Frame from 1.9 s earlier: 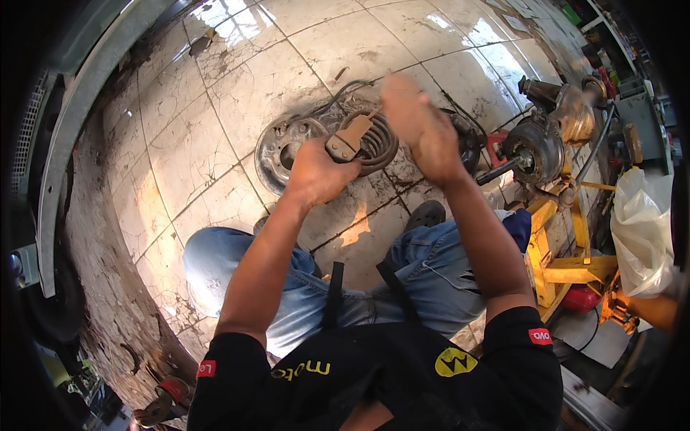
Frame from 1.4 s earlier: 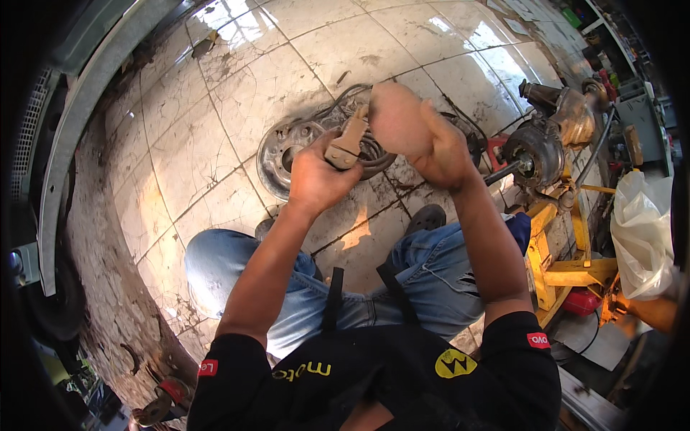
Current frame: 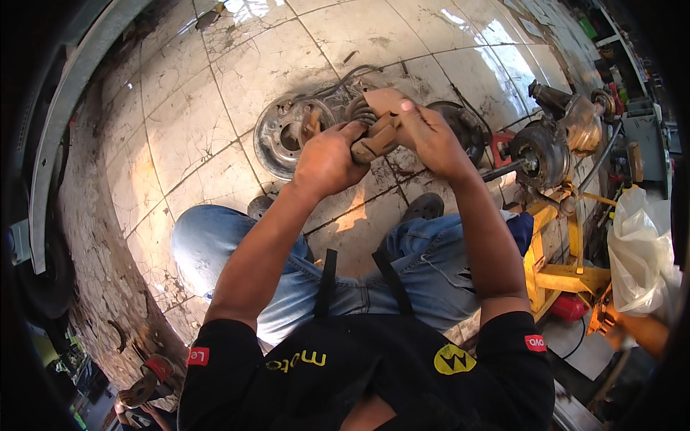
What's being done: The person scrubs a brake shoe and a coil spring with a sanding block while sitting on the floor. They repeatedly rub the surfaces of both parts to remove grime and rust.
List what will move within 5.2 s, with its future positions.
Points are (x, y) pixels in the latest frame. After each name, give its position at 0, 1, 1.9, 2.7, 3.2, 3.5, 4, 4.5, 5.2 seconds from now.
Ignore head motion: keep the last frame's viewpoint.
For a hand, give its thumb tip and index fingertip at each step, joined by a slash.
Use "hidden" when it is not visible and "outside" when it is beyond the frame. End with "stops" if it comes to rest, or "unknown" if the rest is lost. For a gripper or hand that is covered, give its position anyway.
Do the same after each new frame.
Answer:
curved rusty brake shoe: (372, 143) (364, 145) (349, 142) (361, 142) (354, 130) (350, 133) (349, 138) (354, 137) (357, 137)
brown sandpaper piece: (386, 103) (379, 112) (375, 125) (386, 114) (384, 104) (377, 112) (376, 122) (384, 122) (394, 117)
left hand: (367, 160)/(364, 130) (355, 162)/(345, 151) (352, 171)/(346, 130) (352, 160)/(346, 133) (349, 151)/(340, 127) (344, 153)/(337, 124) (343, 159)/(339, 130) stops
right hand: (404, 105)/(390, 110) (387, 143)/(364, 109) (380, 140)/(378, 117) (401, 146)/(384, 107) (405, 149)/(386, 104) (401, 163)/(383, 112) (400, 148)/(381, 110) (397, 147)/(390, 111) (402, 139)/(398, 104)

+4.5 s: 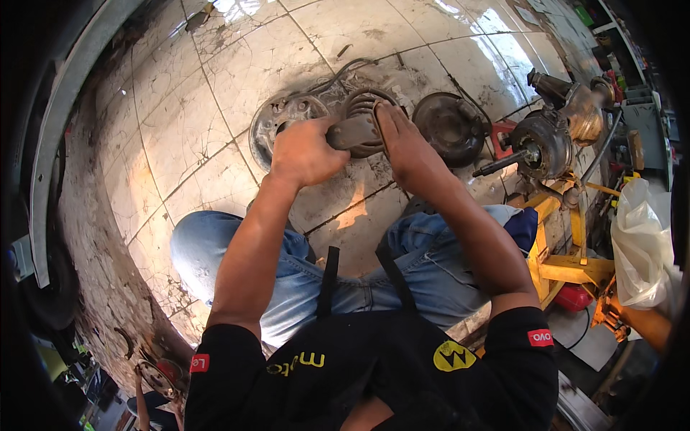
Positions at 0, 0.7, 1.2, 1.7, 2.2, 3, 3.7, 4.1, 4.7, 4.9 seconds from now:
curved rusty brake shoe: (348, 134) (351, 133) (352, 130) (345, 126) (352, 131) (349, 131) (303, 124) (296, 108) (325, 92) (322, 88)
brown sandpaper piece: (378, 116) (389, 111) (402, 111) (375, 110) (380, 104) (390, 96) (402, 100) (359, 113) (355, 128) (359, 130)
left hand: (343, 152)/(337, 125) (343, 155)/(335, 126) (343, 154)/(334, 124) (341, 148)/(327, 125) (346, 156)/(334, 127) (346, 153)/(333, 127) (301, 100)/(308, 98) (293, 95)/(301, 78) (331, 107)/(331, 92) (334, 105)/(334, 88)
right hand: (393, 142)/(384, 105) (398, 133)/(393, 98) (410, 133)/(403, 100) (378, 153)/(377, 98) (385, 116)/(381, 91) (394, 113)/(393, 75) (419, 123)/(413, 68) (378, 150)/(351, 112) (380, 158)/(359, 123) (377, 157)/(365, 126)

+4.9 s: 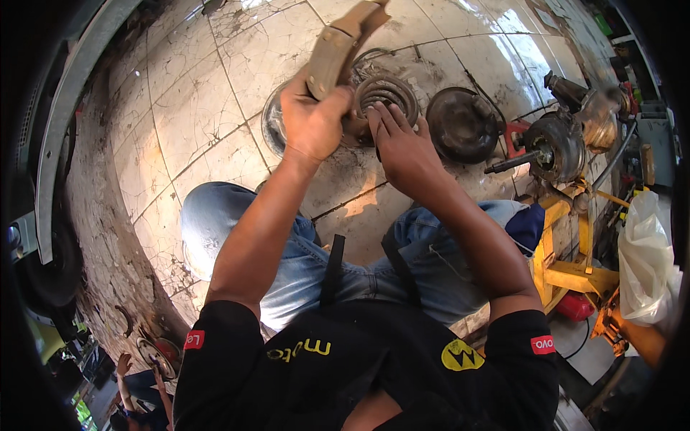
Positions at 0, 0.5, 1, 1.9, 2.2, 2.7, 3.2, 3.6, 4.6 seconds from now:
curved rusty brake shoe: (334, 73) (346, 79) (364, 85) (335, 75) (324, 74) (330, 77) (314, 77) (310, 78) (317, 105)
brown sandpaper piece: (371, 119) (371, 133) (381, 133) (366, 129) (364, 130) (363, 126) (382, 109) (359, 134) (363, 134)
left hand: (346, 90)/(347, 74) (354, 99)/(357, 85) (372, 112)/(377, 95) (342, 91)/(345, 82) (338, 88)/(338, 82) (336, 92)/(335, 84) (323, 90)/(324, 79) (324, 95)/(325, 86) (306, 66)/(314, 72)
right hand: (388, 146)/(377, 114) (390, 154)/(377, 123) (394, 155)/(376, 127) (382, 154)/(371, 124) (380, 155)/(368, 123) (378, 153)/(366, 122) (389, 140)/(378, 107) (372, 156)/(359, 128) (369, 148)/(355, 128)

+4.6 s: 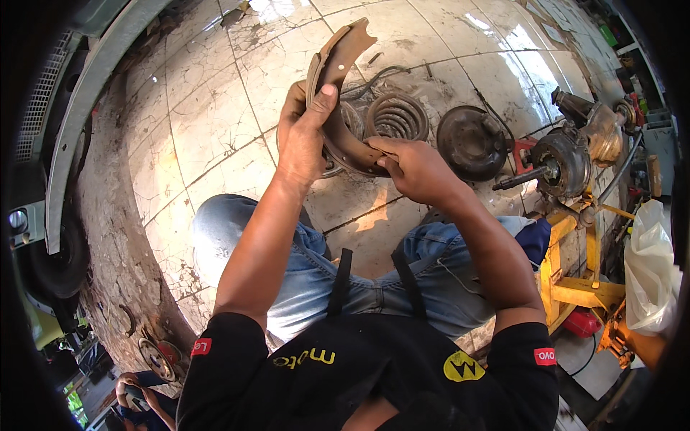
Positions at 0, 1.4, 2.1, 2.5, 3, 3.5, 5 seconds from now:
curved rusty brake shoe: (335, 119) (317, 91) (312, 80) (320, 88) (314, 87) stops
brown sandpaper piece: (377, 149) (385, 123) (381, 115) (376, 118) (377, 122) (372, 128) (375, 128)
left hand: (325, 81)/(332, 87) (336, 76)/(332, 87) (322, 74)/(321, 82) (341, 80)/(330, 87) (335, 78)/(327, 92) (331, 81)/(324, 93) (328, 81)/(321, 92)
right hand: (383, 162)/(370, 142) (392, 156)/(386, 97) (370, 133)/(380, 95) (372, 132)/(373, 105) (368, 138)/(369, 110) (367, 144)/(370, 114) (366, 147)/(368, 117)

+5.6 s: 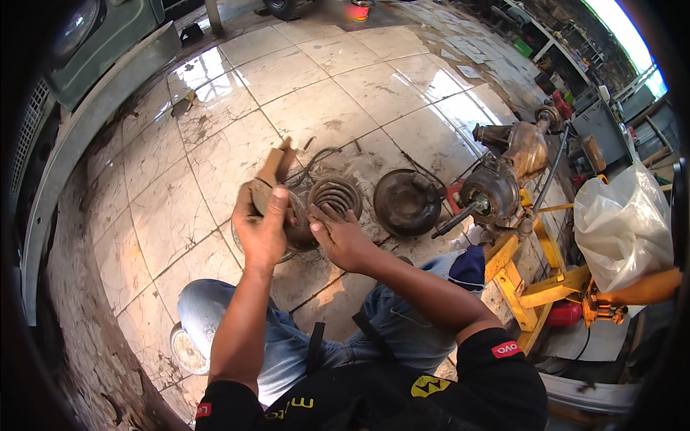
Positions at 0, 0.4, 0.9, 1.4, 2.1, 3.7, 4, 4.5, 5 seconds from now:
curved rusty brake shoe: (264, 191) (265, 193) (276, 195) (273, 197) (281, 196) (267, 219) (254, 225) (264, 199) (277, 199)
brown sandpaper piece: (317, 214) (316, 213) (315, 220) (313, 215) (315, 215) (348, 186) (332, 191) (315, 229) (319, 235)
left hand: (278, 186)/(276, 192) (283, 190)/(276, 193) (290, 191)/(287, 197) (289, 190)/(283, 197) (291, 190)/(289, 196) (250, 196)/(259, 188) (209, 193)/(236, 182) (274, 190)/(275, 196) (298, 190)/(290, 199)
right hand: (313, 227)/(310, 211) (315, 221)/(314, 204) (313, 225)/(311, 213) (313, 221)/(312, 210) (312, 217)/(307, 213) (359, 172)/(350, 172) (336, 199)/(324, 191) (324, 244)/(305, 224) (327, 251)/(313, 230)

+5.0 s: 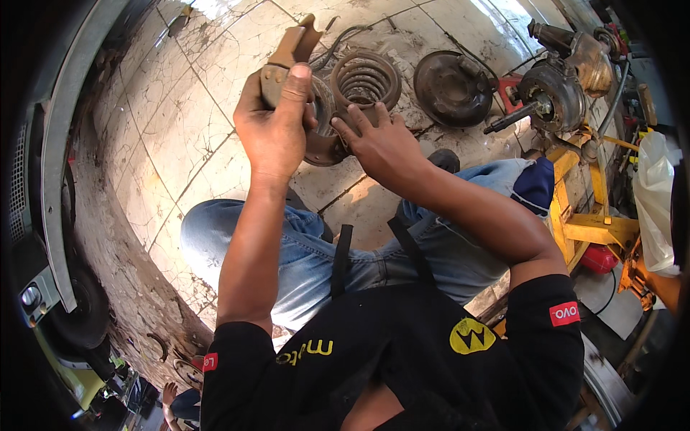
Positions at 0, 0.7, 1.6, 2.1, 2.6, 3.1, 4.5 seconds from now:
curved rusty brake shoe: (278, 80) (274, 97) (275, 115) (283, 107) (262, 87) (287, 61) (280, 53)
brown sandpaper piece: (347, 122) (366, 101) (362, 61) (376, 43) (370, 30) (384, 23) (367, 19)
left hand: (306, 64)/(299, 78) (267, 70)/(273, 78) (204, 72)/(234, 77) (215, 65)/(249, 70) (175, 62)/(214, 60) (220, 27)/(256, 30) (214, 4)/(243, 13)
right hand: (359, 141)/(339, 116) (382, 121)/(356, 88) (398, 50)/(353, 57) (412, 39)/(377, 36) (414, 17)/(370, 17) (414, 8)/(377, 16) (398, 20)/(360, 24)

